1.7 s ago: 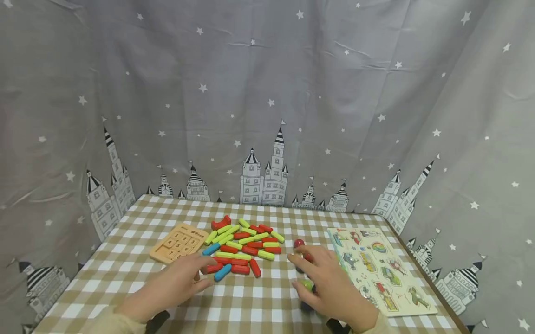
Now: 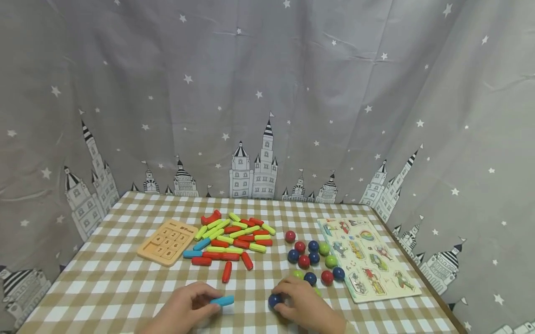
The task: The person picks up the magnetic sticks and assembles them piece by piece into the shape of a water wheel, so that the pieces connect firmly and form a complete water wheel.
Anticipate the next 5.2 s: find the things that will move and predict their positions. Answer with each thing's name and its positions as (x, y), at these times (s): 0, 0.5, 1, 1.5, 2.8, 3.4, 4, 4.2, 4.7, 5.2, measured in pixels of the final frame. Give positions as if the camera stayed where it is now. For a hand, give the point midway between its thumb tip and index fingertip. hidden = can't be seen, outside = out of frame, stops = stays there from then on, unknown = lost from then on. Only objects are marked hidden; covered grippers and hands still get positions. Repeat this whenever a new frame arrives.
blue magnetic stick: (222, 302) (226, 305) (226, 309) (223, 309) (221, 311) (222, 312) (221, 304) (220, 304) (218, 308) (215, 311)
dark blue magnetic ball: (275, 302) (255, 304) (245, 307) (241, 305) (235, 297) (236, 298) (234, 293) (233, 290) (233, 294) (227, 295)
red magnetic stick: (247, 261) (247, 261) (247, 261) (247, 261) (247, 261) (247, 258) (260, 274) (259, 277) (256, 287) (254, 298)
yellow magnetic stick: (234, 250) (234, 250) (234, 250) (234, 250) (234, 250) (234, 250) (246, 264) (245, 265) (232, 263) (234, 258)
yellow magnetic stick: (216, 250) (216, 250) (216, 250) (216, 250) (216, 250) (216, 250) (232, 254) (231, 254) (219, 252) (217, 253)
right hand: (263, 300) (246, 299) (251, 290) (274, 270) (278, 266) (239, 260) (252, 277) (250, 280) (236, 274) (244, 295)

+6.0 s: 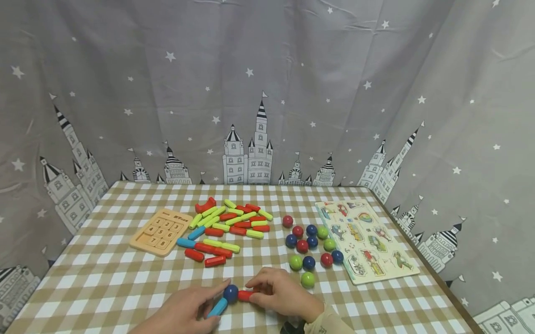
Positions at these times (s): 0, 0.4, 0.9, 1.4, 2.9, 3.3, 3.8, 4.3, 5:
blue magnetic stick: (218, 308) (225, 299) (231, 313) (232, 313) (242, 320) (242, 321) (246, 319) (249, 296) (248, 299)
dark blue magnetic ball: (231, 293) (242, 291) (242, 293) (242, 292) (236, 305) (236, 305) (236, 304) (231, 293) (230, 295)
red magnetic stick: (246, 296) (256, 307) (259, 293) (258, 292) (250, 291) (249, 292) (246, 287) (230, 275) (230, 277)
red magnetic stick: (194, 255) (194, 255) (194, 255) (194, 256) (218, 317) (219, 317) (220, 319) (228, 316) (224, 317)
red magnetic stick: (215, 262) (215, 262) (215, 262) (215, 262) (219, 267) (228, 293) (226, 296) (218, 303) (210, 306)
left hand: (218, 299) (218, 294) (203, 278) (182, 258) (203, 268) (211, 284) (209, 288) (199, 301) (197, 299)
right hand: (237, 291) (236, 289) (241, 291) (241, 292) (244, 284) (244, 283) (243, 282) (244, 281) (247, 235)

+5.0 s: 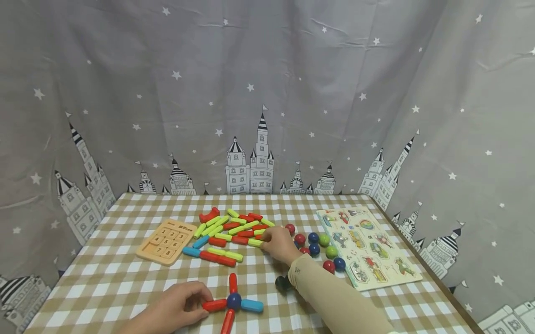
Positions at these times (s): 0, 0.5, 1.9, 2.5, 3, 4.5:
blue magnetic stick: (252, 305) (251, 305) (252, 307) (252, 306) (250, 318) (252, 297)
yellow magnetic stick: (256, 243) (253, 242) (248, 288) (249, 288) (250, 297) (245, 280)
dark blue magnetic ball: (311, 269) (311, 269) (311, 269) (308, 267) (271, 277) (254, 266)
green magnetic ball: (310, 286) (310, 286) (310, 286) (310, 286) hidden (269, 304)
right hand: (250, 243) (245, 242) (257, 269) (296, 266) (262, 275) (257, 302)

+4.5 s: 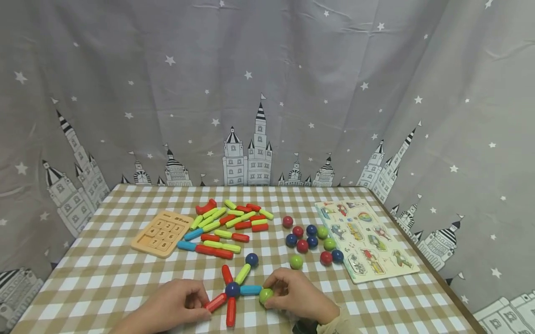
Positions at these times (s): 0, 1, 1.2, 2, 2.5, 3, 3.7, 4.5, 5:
blue magnetic stick: (250, 290) (251, 290) (250, 290) (250, 286) (245, 269) (252, 272) stops
red magnetic stick: (231, 312) (230, 315) (229, 316) (242, 306) (249, 286) (256, 288) stops
red magnetic stick: (217, 302) hidden hidden hidden (223, 313) (228, 315) (233, 306) stops
yellow magnetic stick: (242, 274) (246, 269) (245, 268) (242, 268) (229, 260) (238, 262) (242, 268) stops
dark blue magnetic ball: (252, 260) (251, 260) (250, 260) (248, 259) (228, 252) (237, 254) (242, 254) stops
green magnetic ball: (267, 297) (268, 289) (268, 289) (266, 284) (254, 257) (262, 261) (266, 262) stops
green magnetic ball: (296, 262) (296, 262) (296, 262) (295, 264) (279, 282) (274, 289) (277, 293) stops
red magnetic stick: (224, 253) (224, 253) (224, 253) (224, 253) (224, 253) (224, 253) (220, 260) (218, 258) (211, 247)
left hand: (200, 308) (239, 291) (235, 292) (232, 300) (236, 289) (243, 290) (216, 253) (206, 256) (202, 247)

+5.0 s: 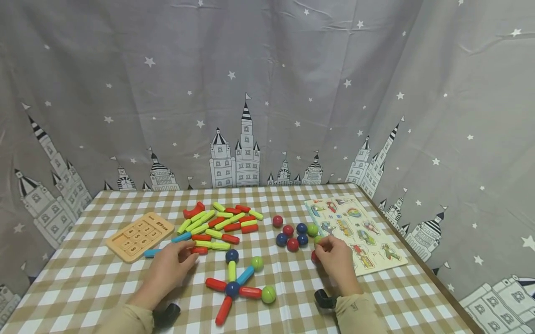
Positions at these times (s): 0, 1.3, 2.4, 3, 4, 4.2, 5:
blue magnetic stick: (245, 276) (227, 268) hidden (224, 262) hidden hidden (233, 286)
dark blue magnetic ball: (232, 289) (232, 284) hidden (230, 285) hidden hidden (241, 297)
red magnetic stick: (216, 285) (224, 309) (221, 314) (223, 311) (240, 296) (243, 297) (250, 315)
red magnetic stick: (250, 292) (239, 269) (242, 265) (238, 268) (233, 261) (234, 263) (248, 278)
red magnetic stick: (224, 310) (246, 296) (247, 294) (244, 293) (246, 278) (248, 278) (257, 295)
yellow magnetic stick: (232, 271) (219, 284) hidden hidden hidden hidden (224, 312)
dark blue magnetic ball: (232, 256) hidden (193, 280) hidden hidden hidden (204, 326)
green magnetic ball: (257, 263) (223, 255) (222, 254) (222, 254) (209, 259) (208, 261) (215, 265)
green magnetic ball: (268, 294) (247, 254) (246, 255) (245, 255) (235, 250) (237, 251) (252, 263)
red magnetic ball: (316, 257) (286, 290) (263, 300) (263, 299) (263, 272) (265, 271) (271, 279)
dark blue magnetic ball: (327, 252) (327, 252) (327, 252) (315, 252) (258, 310) (257, 308) (262, 330)
left hand: (191, 251) (225, 287) (239, 289) (222, 301) (230, 291) (232, 292) (232, 284)
right hand: (305, 246) (273, 285) unknown

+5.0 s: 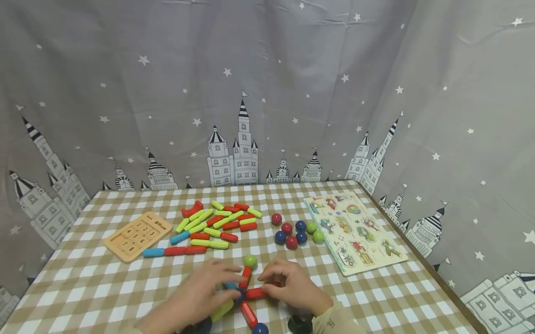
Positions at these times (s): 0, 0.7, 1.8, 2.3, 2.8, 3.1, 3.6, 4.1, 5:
red magnetic ball: (268, 278) (275, 285) stops
blue magnetic stick: (154, 252) (153, 261) (232, 257) (237, 264) stops
red magnetic stick: (175, 250) (175, 250) (175, 250) (175, 250) (177, 254) (175, 263) (172, 259) (180, 262) (222, 291)
left hand: (229, 283) (154, 261) (225, 257) (231, 263) (179, 253) (173, 262) (169, 259) (182, 264) (218, 294)

